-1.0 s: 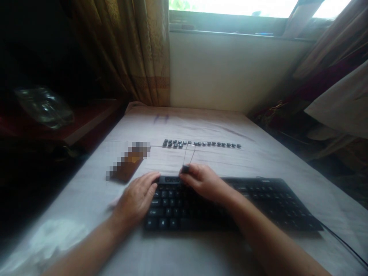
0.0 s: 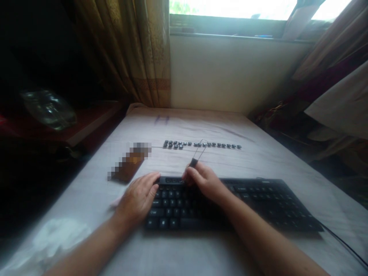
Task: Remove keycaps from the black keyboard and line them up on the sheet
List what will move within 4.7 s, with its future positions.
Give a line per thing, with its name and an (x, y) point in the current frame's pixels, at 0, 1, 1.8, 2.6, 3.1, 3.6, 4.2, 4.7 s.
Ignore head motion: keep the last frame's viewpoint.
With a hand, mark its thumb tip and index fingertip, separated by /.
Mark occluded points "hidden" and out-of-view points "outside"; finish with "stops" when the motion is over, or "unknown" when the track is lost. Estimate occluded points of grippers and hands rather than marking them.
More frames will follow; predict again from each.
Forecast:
wire keycap puller: (193, 163) (178, 183) (175, 198) (178, 198) stops
black keycap: hidden hidden hidden (166, 190) (178, 174) (189, 147) stops
left hand: (155, 185)/(160, 176) (161, 198)/(162, 191) (159, 191)/(160, 185) (161, 194)/(163, 190) (158, 193)/(163, 186) (157, 193)/(164, 189) stops
right hand: (186, 169)/(185, 177) (172, 187)/(167, 191) (176, 187)/(172, 186) (166, 195)/(163, 190) (181, 176)/(178, 172) (190, 149)/(188, 148) stops

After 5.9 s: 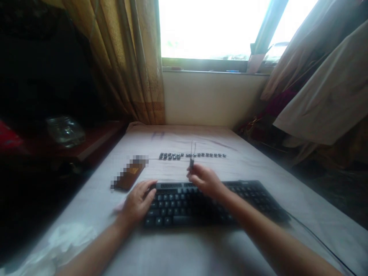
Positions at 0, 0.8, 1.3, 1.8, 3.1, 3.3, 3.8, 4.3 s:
wire keycap puller: (191, 165) (187, 173) (184, 179) (181, 181) (184, 176) (184, 181) (191, 182) (197, 195)
left hand: (154, 191)/(157, 183) (160, 176)/(165, 182) stops
right hand: (191, 176)/(188, 175) (180, 183)/(181, 182) (181, 184)/(182, 189) (179, 185)/(181, 190) (181, 183)/(183, 188) (183, 185)/(187, 191) (198, 186)/(198, 190) (202, 201)/(202, 199)

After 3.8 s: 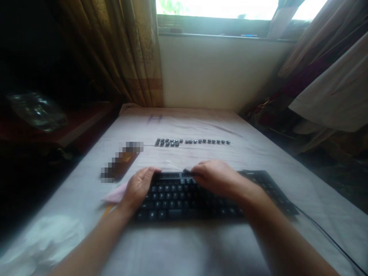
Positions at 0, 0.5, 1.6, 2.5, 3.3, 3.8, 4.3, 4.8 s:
wire keycap puller: (189, 172) (195, 187) (188, 188) stops
black keycap: hidden hidden (181, 177) (183, 170) (185, 161) (185, 154) (182, 145) (181, 144)
right hand: (196, 177)/(196, 182) (201, 194)/(200, 192) (183, 183)/(182, 178) (186, 174)/(181, 169) (191, 159)/(185, 154) (187, 156)/(186, 155) (184, 146)/(183, 146) (183, 145)/(183, 145)

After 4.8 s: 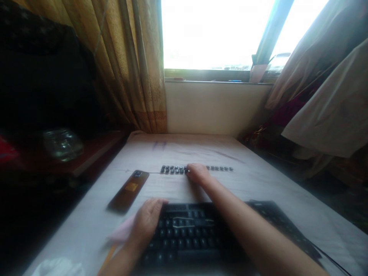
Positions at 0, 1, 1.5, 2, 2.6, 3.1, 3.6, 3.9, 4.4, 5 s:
wire keycap puller: (197, 222) (202, 222) (207, 211) (204, 192) (194, 196) (193, 199) (192, 202) (191, 198) (193, 196) (189, 204)
right hand: (189, 172)/(188, 172) (217, 228)/(212, 223) (219, 217)/(212, 220) (200, 204)/(201, 203) (192, 207)/(192, 209) (191, 207)/(193, 214) (190, 209)/(195, 216) (189, 206)/(195, 213) (190, 204)/(195, 211) (189, 211)/(195, 217)

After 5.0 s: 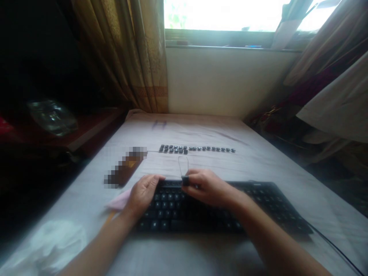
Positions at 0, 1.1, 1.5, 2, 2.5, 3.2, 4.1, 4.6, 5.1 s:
wire keycap puller: (185, 181) (187, 206) (184, 206) (183, 203) (183, 203) (183, 203) (188, 204) (187, 203) (207, 171)
right hand: (184, 187)/(190, 193) (196, 211)/(201, 212) (194, 219)/(191, 216) (192, 207)/(187, 206) (193, 153)/(192, 150) (191, 153)/(190, 150) (204, 210)/(203, 205) (206, 208)/(202, 210) (207, 187)/(202, 185)

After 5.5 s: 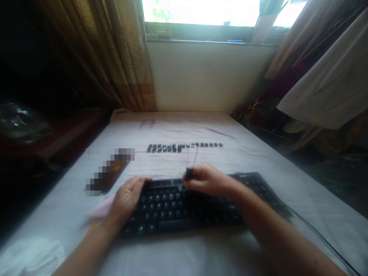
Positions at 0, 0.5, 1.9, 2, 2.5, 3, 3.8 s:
wire keycap puller: (189, 174) (184, 176) (181, 174) (182, 173) (176, 185) (179, 181) (188, 181)
right hand: (186, 184)/(185, 187) (180, 184)/(178, 186) (177, 183)/(181, 188) (178, 182)/(181, 187) (173, 193)/(178, 198) (176, 191)/(177, 196) (192, 191)/(197, 194)

